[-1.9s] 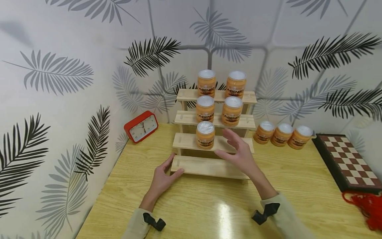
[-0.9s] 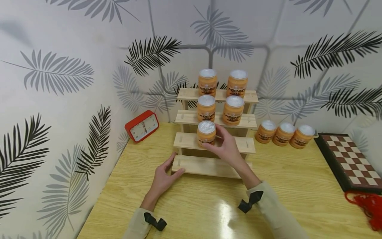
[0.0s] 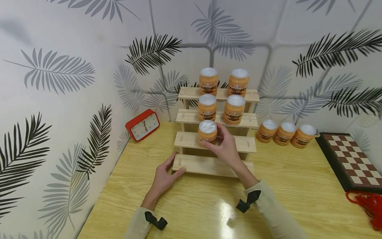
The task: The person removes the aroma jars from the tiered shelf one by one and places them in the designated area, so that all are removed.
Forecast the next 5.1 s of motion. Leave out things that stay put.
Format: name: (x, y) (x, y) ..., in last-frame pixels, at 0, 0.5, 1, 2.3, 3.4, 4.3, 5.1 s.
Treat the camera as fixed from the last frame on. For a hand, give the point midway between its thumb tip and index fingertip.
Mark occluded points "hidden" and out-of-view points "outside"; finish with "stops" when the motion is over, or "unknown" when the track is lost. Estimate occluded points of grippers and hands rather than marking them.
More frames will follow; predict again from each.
orange aroma jar with silver lid: (208, 133) (211, 134) (217, 136) (243, 137) (278, 136) (271, 146) (270, 145)
right hand: (206, 132) (209, 133) (215, 134) (239, 135) (271, 132) (266, 142) (265, 141)

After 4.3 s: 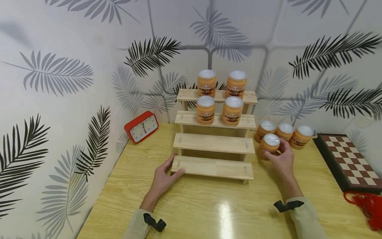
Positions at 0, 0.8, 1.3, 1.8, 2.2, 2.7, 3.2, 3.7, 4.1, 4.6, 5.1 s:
right hand: (264, 143) (263, 141) (265, 140) (272, 132) (266, 127) (251, 119) (237, 115) (230, 111) (229, 110) stops

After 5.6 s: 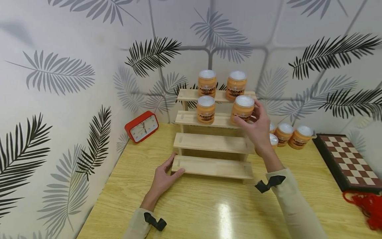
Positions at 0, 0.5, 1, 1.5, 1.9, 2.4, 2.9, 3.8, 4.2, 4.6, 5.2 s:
orange aroma jar with silver lid: (243, 110) (251, 115) (261, 121) (269, 129) (279, 133) (290, 135) (300, 138) (291, 150) (289, 149) stops
right hand: (239, 109) (247, 113) (256, 120) (264, 127) (272, 130) (283, 132) (292, 134) (284, 147) (282, 145) stops

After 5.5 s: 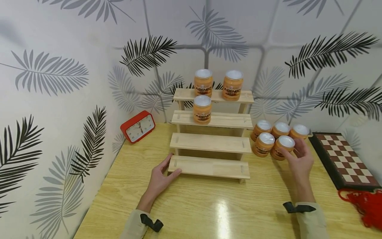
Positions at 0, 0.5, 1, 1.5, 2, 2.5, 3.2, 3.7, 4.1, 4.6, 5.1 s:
right hand: (282, 140) (292, 134) (277, 132) (257, 125) (232, 119) (214, 115) (202, 110) (201, 108) (201, 108) (201, 107) (206, 108)

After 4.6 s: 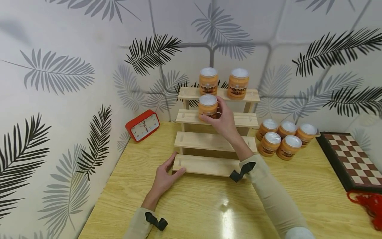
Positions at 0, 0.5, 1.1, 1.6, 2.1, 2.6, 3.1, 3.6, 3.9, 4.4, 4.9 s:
orange aroma jar with silver lid: (208, 108) (213, 109) (222, 111) (232, 113) (244, 116) (258, 123) (274, 130) (292, 136) (305, 136) (322, 138) (321, 146)
right hand: (206, 106) (211, 107) (219, 109) (228, 111) (240, 114) (252, 119) (267, 127) (282, 132) (294, 131) (310, 134) (310, 141)

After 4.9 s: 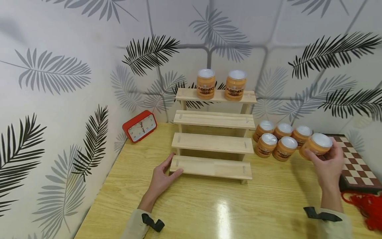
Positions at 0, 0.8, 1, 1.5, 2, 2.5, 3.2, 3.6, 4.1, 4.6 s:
orange aroma jar with silver lid: (316, 147) (307, 153) (306, 152) stops
right hand: (306, 142) (298, 149) (298, 147) (299, 146) (302, 145) (309, 138) (286, 122) (267, 110) (251, 100) (240, 89)

